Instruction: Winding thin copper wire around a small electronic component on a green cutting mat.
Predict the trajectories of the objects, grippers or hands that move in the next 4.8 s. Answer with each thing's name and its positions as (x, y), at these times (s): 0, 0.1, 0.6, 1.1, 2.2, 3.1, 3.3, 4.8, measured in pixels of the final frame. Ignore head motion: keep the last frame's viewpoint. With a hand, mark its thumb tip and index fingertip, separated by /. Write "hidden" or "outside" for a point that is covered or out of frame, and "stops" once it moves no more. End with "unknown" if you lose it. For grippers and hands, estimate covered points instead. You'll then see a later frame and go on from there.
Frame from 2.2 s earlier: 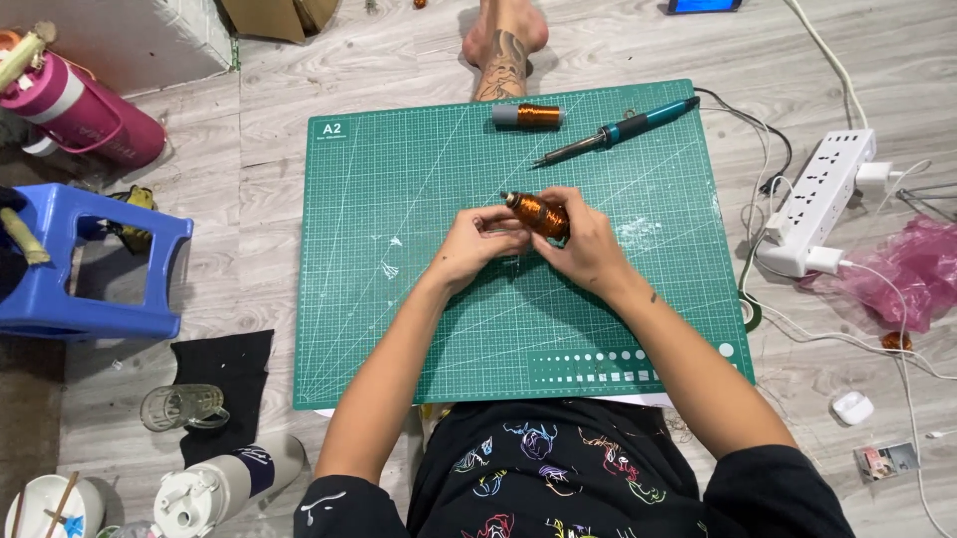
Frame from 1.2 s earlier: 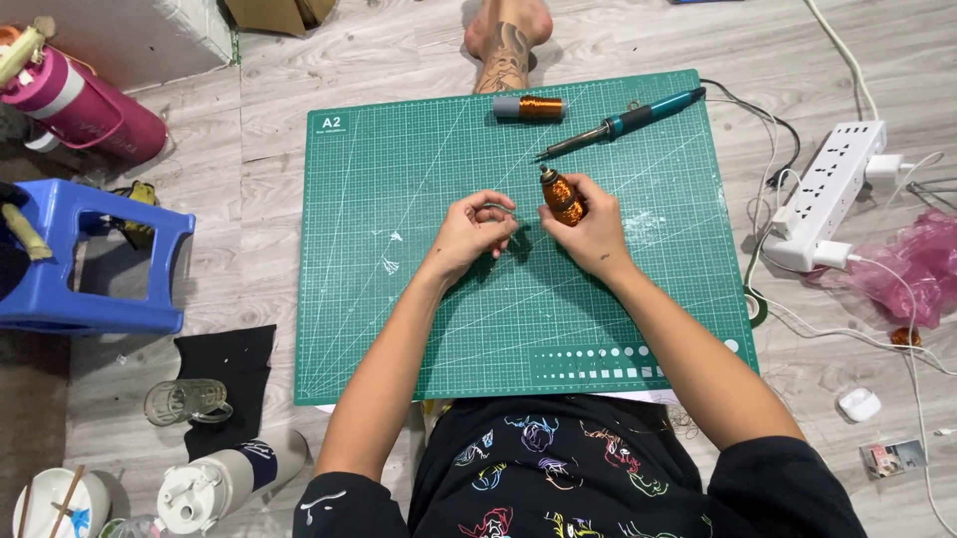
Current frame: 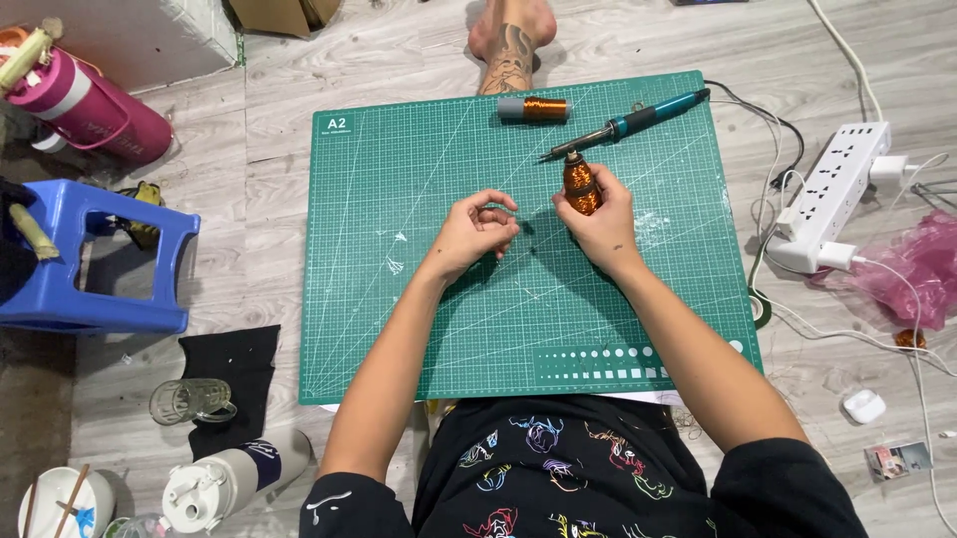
copper wire spool on a green spindle: (580, 184) (582, 184) (588, 189) (580, 194) (581, 205) (588, 190) stops
left hand: (515, 230)/(514, 206) (514, 230)/(515, 206) (513, 229)/(500, 206) (536, 247)/(509, 223) (530, 242)/(510, 219) (530, 232)/(513, 217) (529, 232)/(523, 223) (522, 224)/(527, 208)
right hand: (555, 198)/(570, 175) (555, 197)/(569, 174) (554, 211)/(563, 186) (556, 212)/(563, 183) (547, 208)/(563, 193) (566, 189)/(578, 175) stops

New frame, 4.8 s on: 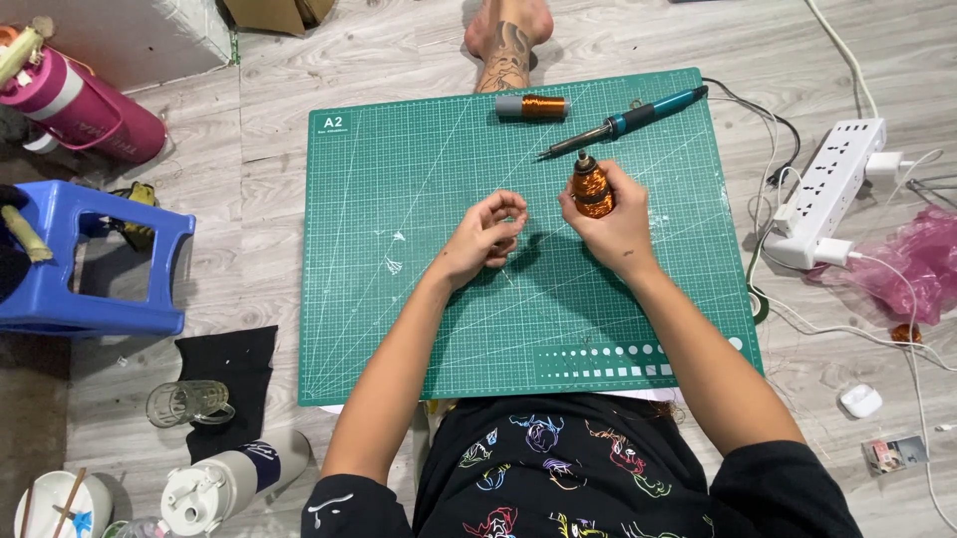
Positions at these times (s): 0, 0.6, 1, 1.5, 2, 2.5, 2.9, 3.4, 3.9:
copper wire spool on a green spindle: (591, 188) (559, 201) (559, 193) (553, 191) (558, 185) (558, 193) (563, 190) (569, 188) (575, 186)
left hand: (520, 224)/(525, 207) (528, 224)/(539, 231) (528, 220)/(538, 230) (521, 219)/(531, 230) (518, 218)/(529, 228) (519, 221)/(530, 230) (515, 220)/(525, 228) (512, 230)/(513, 206) (521, 235)/(517, 214)
right hand: (561, 194)/(572, 179) (535, 220)/(547, 193) (545, 212)/(549, 186) (546, 211)/(550, 176) (555, 196)/(552, 174) (540, 209)/(544, 188) (545, 210)/(550, 190) (547, 209)/(556, 186) (554, 207)/(561, 183)

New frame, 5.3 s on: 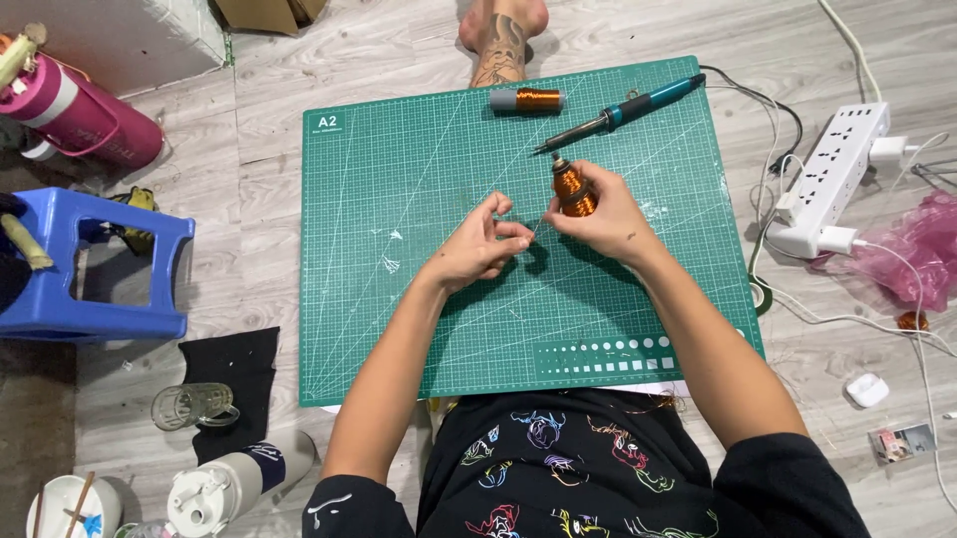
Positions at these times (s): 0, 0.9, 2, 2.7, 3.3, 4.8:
copper wire spool on a green spindle: (573, 188) (566, 195) (605, 159) (525, 238) (527, 245) (495, 206)
left hand: (526, 242)/(504, 211) (525, 236)/(508, 213) (535, 257)/(526, 235) (545, 252)/(519, 213) (558, 276)/(545, 240) (507, 214)/(501, 194)
right hand: (552, 221)/(551, 184) (544, 223)/(545, 189) (576, 179)/(588, 148) (558, 270)/(530, 217) (557, 260)/(532, 215) (511, 233)/(507, 201)

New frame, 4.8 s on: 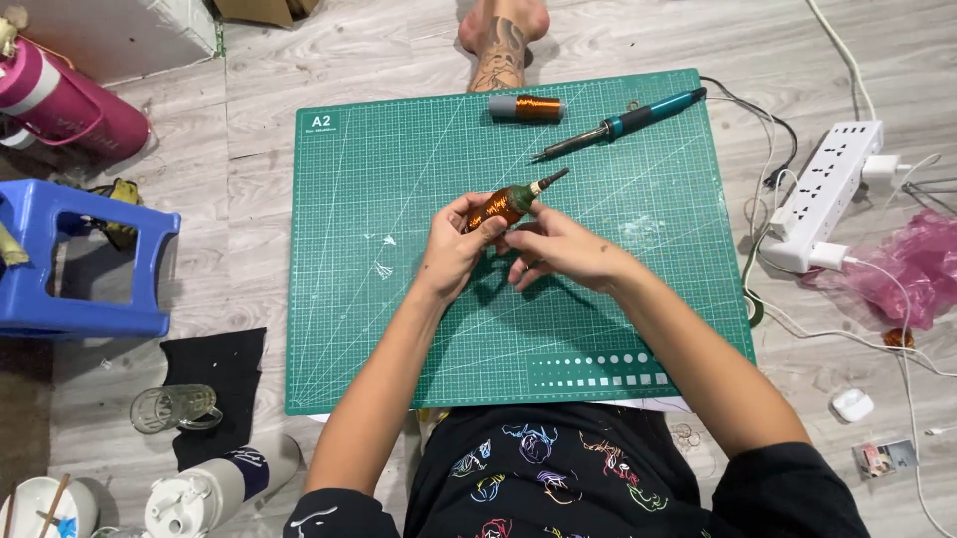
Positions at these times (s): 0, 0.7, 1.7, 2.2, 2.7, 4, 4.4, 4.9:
copper wire spool on a green spindle: (496, 209) (485, 197) (527, 256) (535, 261) (527, 311) (492, 207) (488, 208) (445, 182)
left hand: (509, 218)/(503, 197) (486, 200)/(490, 191) (529, 279)/(540, 246) (535, 278)/(522, 239) (519, 332)/(511, 295) (502, 219)/(503, 198) (500, 218)/(499, 196) (444, 182)/(460, 177)
right hand: (512, 238)/(508, 204) (509, 237)/(512, 251) (552, 228)/(557, 233) (555, 255)/(521, 240) (546, 266)/(529, 280) (549, 219)/(528, 202) (593, 190)/(584, 195) (619, 168)/(603, 197)

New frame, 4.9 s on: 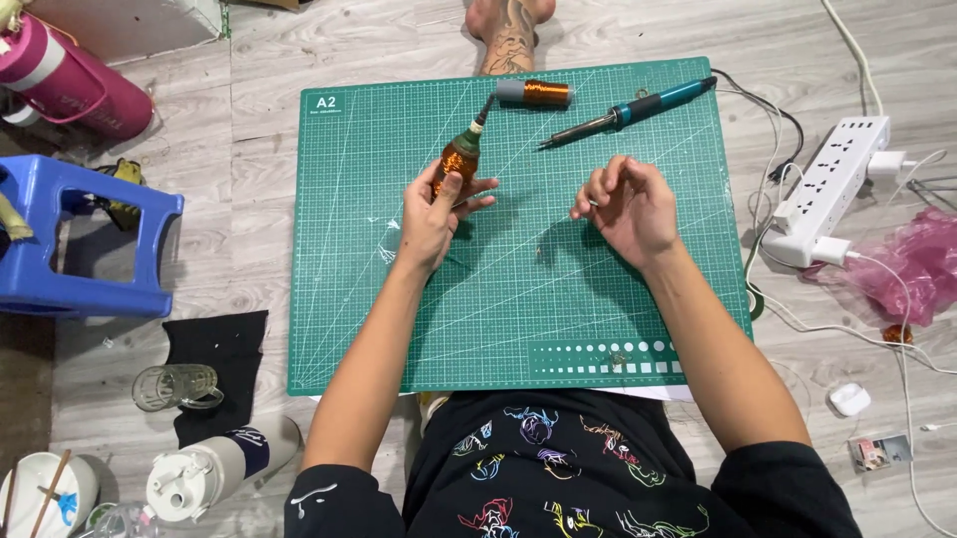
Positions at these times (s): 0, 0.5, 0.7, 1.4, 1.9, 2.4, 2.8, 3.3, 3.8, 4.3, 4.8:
copper wire spool on a green spindle: (456, 164) (427, 150) (417, 146) (412, 145) (381, 137) (346, 138) (334, 144) (331, 184) (345, 192) (353, 202) (358, 200)
loose thin copper wire strand: hidden hidden hidden hidden (682, 287) (632, 240) (609, 240) (559, 255) (555, 261) (545, 277) (543, 286)
left hand: (455, 165)/(471, 161) (419, 153)/(440, 157) (409, 150)/(430, 155) (400, 147)/(419, 151) (371, 146)/(394, 147) (343, 144)/(357, 148) (330, 146)/(341, 149) (336, 186)/(327, 193) (354, 201)/(333, 208) (372, 211)/(331, 201) (522, 292)/(536, 267)
right hand: (632, 155)/(615, 185) (616, 153)/(575, 169) (610, 170)/(574, 164) (611, 357)/(602, 348) (747, 314)/(726, 309) (811, 288)/(801, 280) (879, 300)/(879, 291) (862, 316)/(858, 308) (848, 333)/(844, 328) (796, 354)/(792, 345) (675, 353)/(672, 330)

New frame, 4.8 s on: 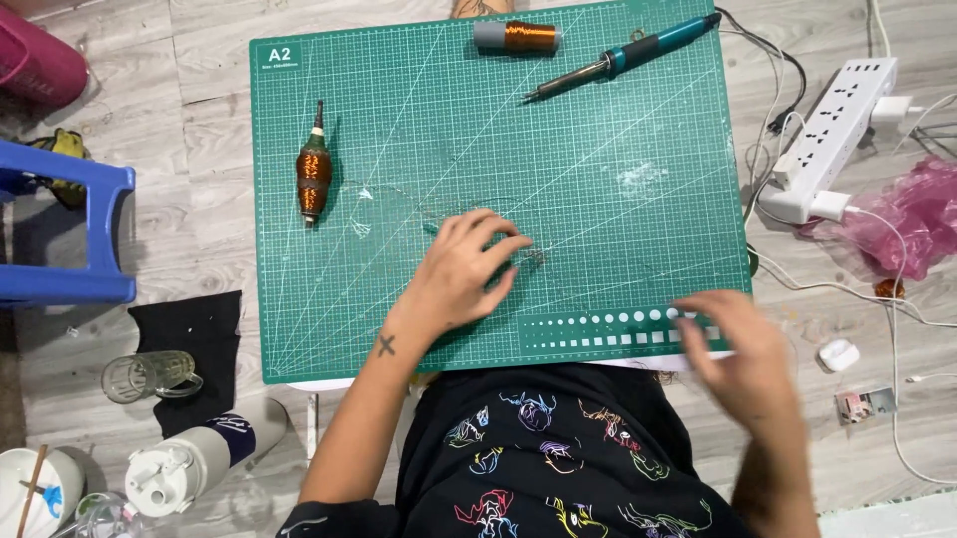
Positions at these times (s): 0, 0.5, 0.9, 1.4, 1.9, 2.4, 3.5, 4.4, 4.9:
loose thin copper wire strand: (535, 256) (546, 251) (538, 231) (543, 222) (542, 212) (544, 217) (536, 219) (549, 205) (542, 198)
left hand: (512, 268)/(527, 239) (529, 250)/(550, 232) (511, 201)/(522, 208) (517, 179)/(521, 189) (521, 177)/(528, 191) (527, 194)/(526, 194) (530, 198)/(534, 189) (545, 214)/(544, 188) (543, 202)/(529, 179)
right hand: (680, 327)/(677, 303) (544, 275)/(548, 236) (561, 252)/(554, 257) (565, 255)/(556, 252) (568, 238)/(556, 227) (567, 240)/(557, 231) (543, 246)/(529, 223) (542, 247)/(546, 195) (653, 391)/(641, 384)

